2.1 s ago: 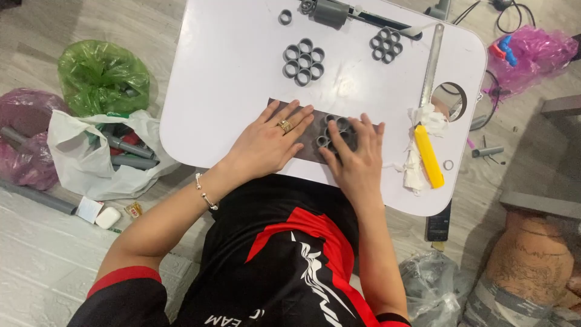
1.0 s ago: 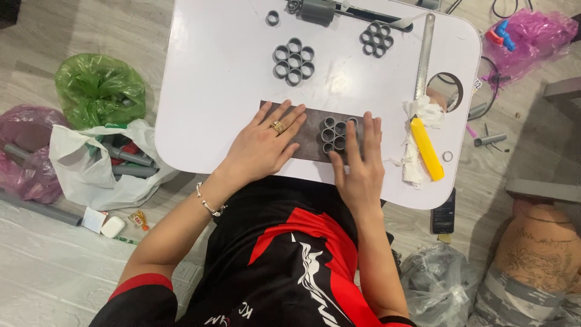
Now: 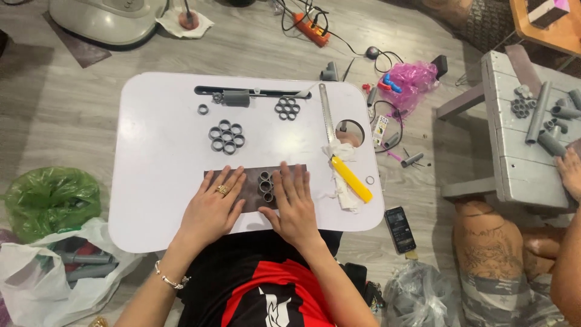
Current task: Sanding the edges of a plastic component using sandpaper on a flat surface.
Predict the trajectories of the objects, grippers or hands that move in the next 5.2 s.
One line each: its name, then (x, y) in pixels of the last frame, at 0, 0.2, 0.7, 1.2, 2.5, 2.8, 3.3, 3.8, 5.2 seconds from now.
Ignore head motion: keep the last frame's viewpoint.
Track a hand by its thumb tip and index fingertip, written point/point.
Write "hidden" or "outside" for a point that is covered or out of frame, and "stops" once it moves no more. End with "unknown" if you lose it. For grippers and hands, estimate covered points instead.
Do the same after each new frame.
left hand: (245, 202)/(246, 176) (246, 203)/(246, 177) (253, 208)/(252, 180) (252, 209)/(250, 180) (258, 214)/(251, 182) (259, 214)/(252, 182) (259, 214)/(248, 179) (253, 207)/(243, 177) (236, 209)/(230, 184)
right hand: (255, 209)/(272, 171) (255, 212)/(270, 176) (256, 206)/(268, 174) (258, 204)/(269, 171) (268, 200)/(273, 180) (270, 201)/(276, 180) (276, 198)/(277, 182) (282, 199)/(282, 185) (263, 201)/(261, 182)

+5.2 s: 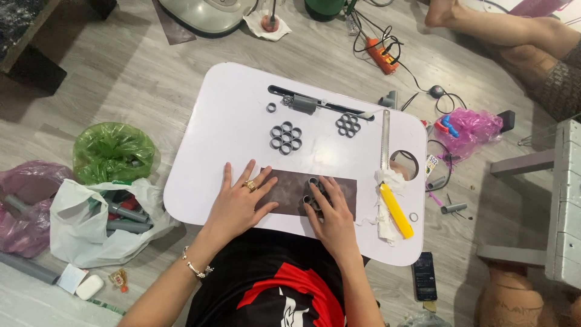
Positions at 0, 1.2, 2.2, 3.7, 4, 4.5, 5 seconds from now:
grey plastic cluster of mixed-size pipe rings: (320, 195) (311, 197) (291, 194) (291, 193) (314, 195) (310, 194) (316, 192)
right hand: (307, 204)/(310, 185) (299, 210)/(308, 185) (282, 207)/(289, 184) (281, 206)/(286, 183) (305, 208)/(311, 187) (300, 206)/(306, 184) (307, 202)/(314, 183)

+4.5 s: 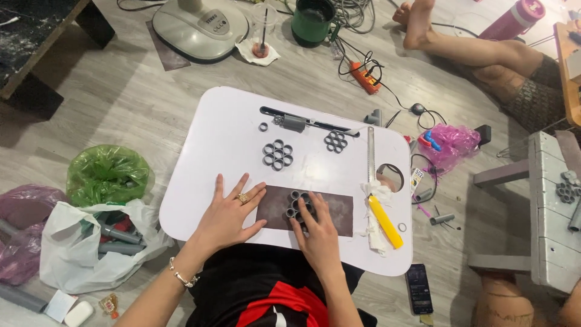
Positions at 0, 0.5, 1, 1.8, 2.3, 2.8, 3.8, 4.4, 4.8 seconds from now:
grey plastic cluster of mixed-size pipe rings: (302, 208) (309, 206) (283, 209) (285, 210) (295, 209) (317, 209) (298, 208) (306, 205) (312, 202)
right hand: (293, 220)/(299, 199) (300, 216)/(306, 197) (273, 220)/(277, 200) (273, 224)/(283, 201) (282, 213)/(300, 199) (303, 218)/(324, 203) (300, 222)/(314, 202) (317, 214)/(322, 205) (320, 216)/(319, 205)

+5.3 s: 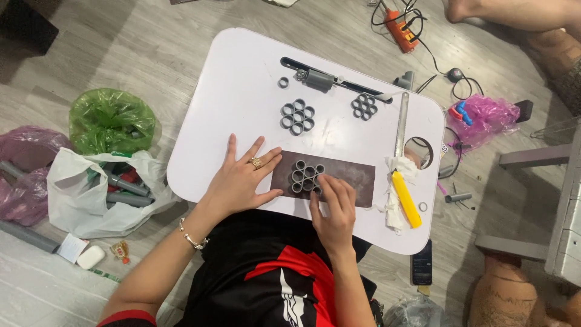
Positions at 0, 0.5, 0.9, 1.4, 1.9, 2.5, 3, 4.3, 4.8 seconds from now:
grey plastic cluster of mixed-size pipe rings: (307, 178) (308, 177) (308, 177) (306, 175) (304, 179) (305, 176) (316, 178) (333, 173) (324, 178)
left hand: (282, 193)/(282, 155) (282, 191)/(282, 154) (281, 190)/(282, 155) (275, 189)/(279, 149) (272, 185)/(277, 148) (268, 185)/(275, 148) (269, 184)/(272, 147) (283, 186)/(284, 155) (287, 190)/(286, 158)
right hand: (315, 191)/(319, 176) (299, 193)/(317, 170) (295, 192)/(310, 166) (293, 188)/(308, 165) (293, 182)/(306, 166) (294, 185)/(308, 149) (311, 176)/(329, 148) (320, 141)/(338, 123) (311, 139)/(333, 119)

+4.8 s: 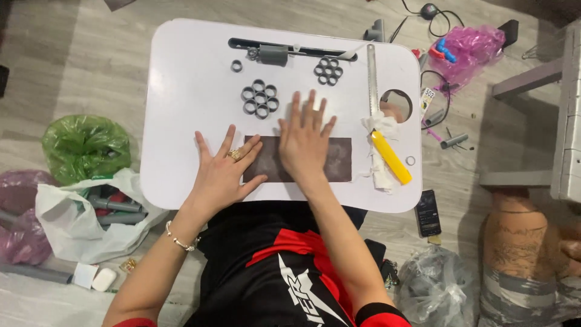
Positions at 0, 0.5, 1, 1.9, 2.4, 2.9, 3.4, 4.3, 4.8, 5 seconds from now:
grey plastic cluster of mixed-size pipe rings: (302, 156) (292, 156) (293, 160) (325, 157) (330, 157) (327, 157) (323, 156) (292, 157) (310, 160) (310, 160)
left hand: (268, 177)/(261, 145) (267, 178)/(262, 143) (266, 177)/(260, 142) (269, 179)/(264, 143) (267, 179)/(261, 145) (265, 178)/(262, 143) (265, 179)/(260, 145) (266, 178)/(260, 144) (267, 180)/(260, 148) (292, 182)/(291, 143)
right hand: (280, 120)/(298, 94) (266, 118)/(286, 92) (267, 120)/(284, 92) (305, 122)/(323, 94) (307, 122)/(328, 99) (303, 121)/(324, 97) (297, 120)/(318, 96) (259, 126)/(280, 97) (335, 134)/(346, 107) (341, 170)/(341, 149)

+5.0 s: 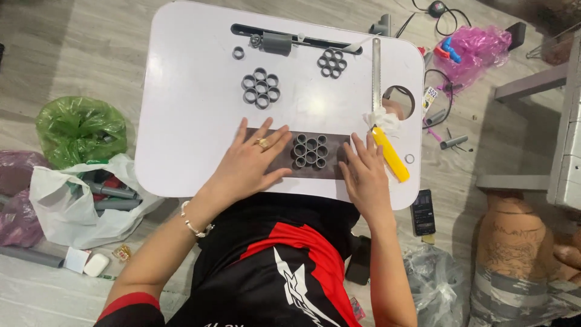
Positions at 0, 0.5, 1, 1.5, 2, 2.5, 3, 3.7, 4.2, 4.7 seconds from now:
grey plastic cluster of mixed-size pipe rings: (310, 152) (299, 150) (274, 146) (289, 151) (303, 152) (310, 153) (310, 156) (272, 142) (292, 146) (290, 146)
left hand: (291, 174)/(291, 135) (301, 165)/(310, 139) (280, 163)/(285, 137) (294, 166)/(300, 142) (298, 169)/(311, 143) (308, 170)/(318, 147) (312, 171)/(320, 149) (278, 157)/(281, 131) (292, 162)/(303, 137) (287, 162)/(303, 137)
right hand: (341, 164)/(342, 143) (334, 172)/(334, 152) (333, 172)/(333, 151) (334, 171)/(332, 150) (332, 170)/(336, 148) (333, 170)/(334, 149) (332, 172)/(331, 151) (337, 171)/(336, 151) (314, 171)/(317, 145) (398, 147)/(415, 123)

